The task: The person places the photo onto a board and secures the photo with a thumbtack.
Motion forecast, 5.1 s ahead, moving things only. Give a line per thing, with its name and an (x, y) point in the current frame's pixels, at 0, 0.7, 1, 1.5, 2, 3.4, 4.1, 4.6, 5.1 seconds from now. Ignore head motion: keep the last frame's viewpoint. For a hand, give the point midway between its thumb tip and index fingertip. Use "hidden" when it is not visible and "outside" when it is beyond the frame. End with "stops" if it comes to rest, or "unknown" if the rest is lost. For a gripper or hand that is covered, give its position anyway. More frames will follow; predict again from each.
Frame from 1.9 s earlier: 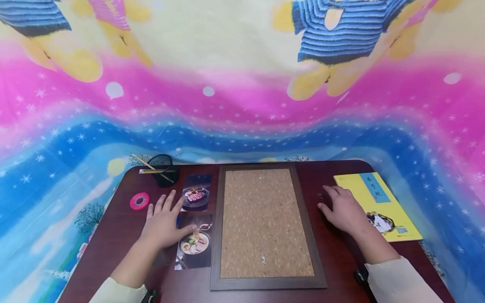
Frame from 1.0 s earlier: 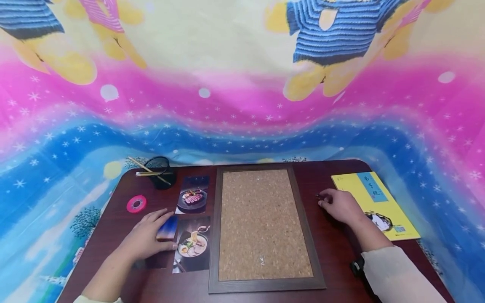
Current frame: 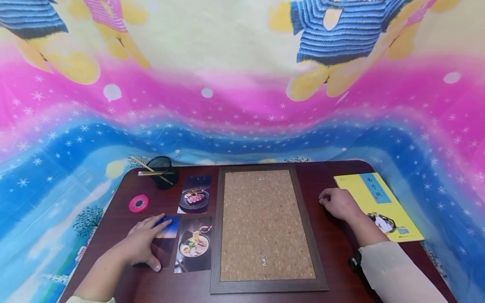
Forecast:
sunset road photo: (162, 241) (164, 240) (164, 238) (164, 234) (168, 225) (199, 212) (211, 202) (223, 197) (231, 195)
small thumbtack: hidden hidden (325, 199) (325, 197) (322, 196) (306, 193) (296, 190) (289, 189) (283, 187)
left hand: (169, 245) (168, 245) (169, 242) (170, 235) (173, 226) (204, 211) (218, 203) (229, 199) (237, 197)
right hand: (323, 200) (326, 201) (328, 202) (329, 199) (326, 197) (310, 195) (300, 192) (292, 190) (286, 187)

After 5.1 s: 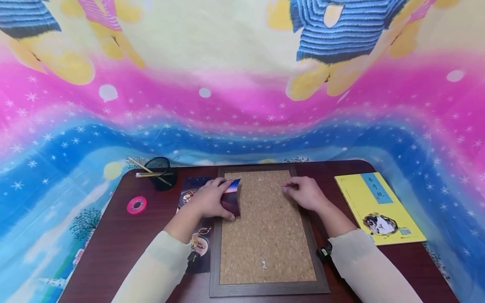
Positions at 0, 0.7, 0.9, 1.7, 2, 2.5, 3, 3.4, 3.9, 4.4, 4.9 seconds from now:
sunset road photo: (230, 199) (241, 194) (242, 193) (242, 192) (242, 192) (240, 193) (241, 193) (240, 193) hidden hidden hidden
small thumbtack: (283, 188) (271, 185) (270, 184) (261, 181) (256, 179) (251, 178) (246, 177) (241, 176) (238, 175) stops
left hand: (236, 198) (247, 195) (248, 193) (249, 193) (249, 191) (239, 192) stops
right hand: (286, 188) (275, 186) (273, 184) (263, 182) (259, 181) (254, 180) (250, 179) (244, 178) stops

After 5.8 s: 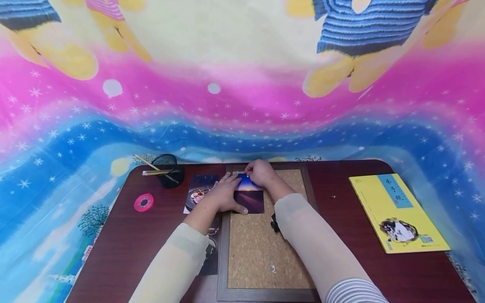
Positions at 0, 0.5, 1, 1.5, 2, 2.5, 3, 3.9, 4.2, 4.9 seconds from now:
steak dish photo: (200, 194) (200, 194) (200, 194) (200, 194) (200, 194) (200, 194) (200, 194) (200, 194) (200, 194) (209, 205)
left hand: (247, 194) (246, 195) (246, 195) (240, 193) (227, 192) (217, 192) (210, 195) (205, 199) unknown
right hand: (248, 173) (249, 173) (250, 174) (263, 173) (278, 175) (289, 180) (301, 186) (328, 194) (336, 195) (340, 197)

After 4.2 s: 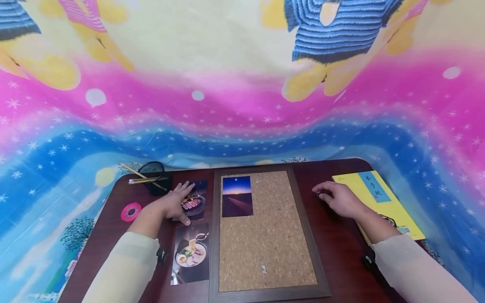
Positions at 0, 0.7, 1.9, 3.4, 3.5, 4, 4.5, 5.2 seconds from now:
steak dish photo: (192, 200) (190, 202) (187, 197) (213, 201) (216, 201) (230, 197) (240, 194) (252, 192)
small thumbtack: (318, 195) (318, 195) (318, 197) (304, 189) (303, 188) (296, 184) (292, 183) (285, 182)
right hand: (320, 194) (324, 195) (323, 198) (308, 189) (306, 188) (299, 185) (296, 184) (287, 182)

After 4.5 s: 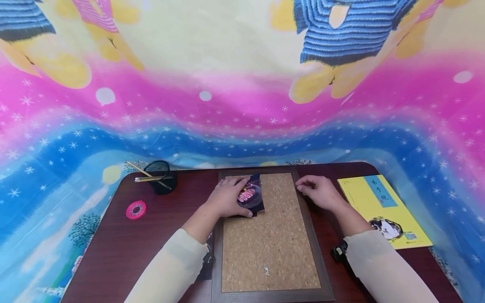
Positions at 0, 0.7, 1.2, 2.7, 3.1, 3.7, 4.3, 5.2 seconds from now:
steak dish photo: (249, 194) (260, 193) (267, 193) (276, 196) hidden hidden hidden (276, 196)
small thumbtack: (297, 185) (290, 183) (286, 181) (273, 177) stops
left hand: (253, 195) (263, 194) (270, 194) (282, 202) unknown
right hand: (301, 186) (292, 184) (289, 182) (276, 178) stops

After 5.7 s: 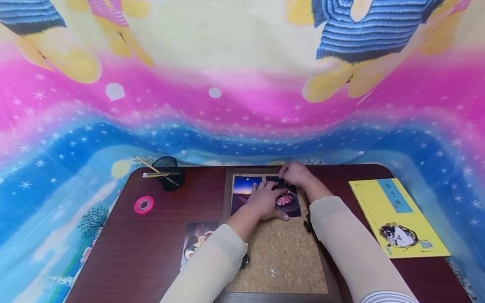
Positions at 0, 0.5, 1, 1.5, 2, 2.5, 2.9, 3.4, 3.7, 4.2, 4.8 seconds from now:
left hand: (291, 204) (290, 203) (290, 203) (288, 203) (277, 199) (259, 198) (249, 200) (235, 205) (228, 208) (219, 217) (211, 238)
right hand: (283, 176) (283, 176) (283, 176) (293, 177) (300, 180) (308, 185) (315, 189) (324, 193) (330, 195) (336, 199) (336, 203)

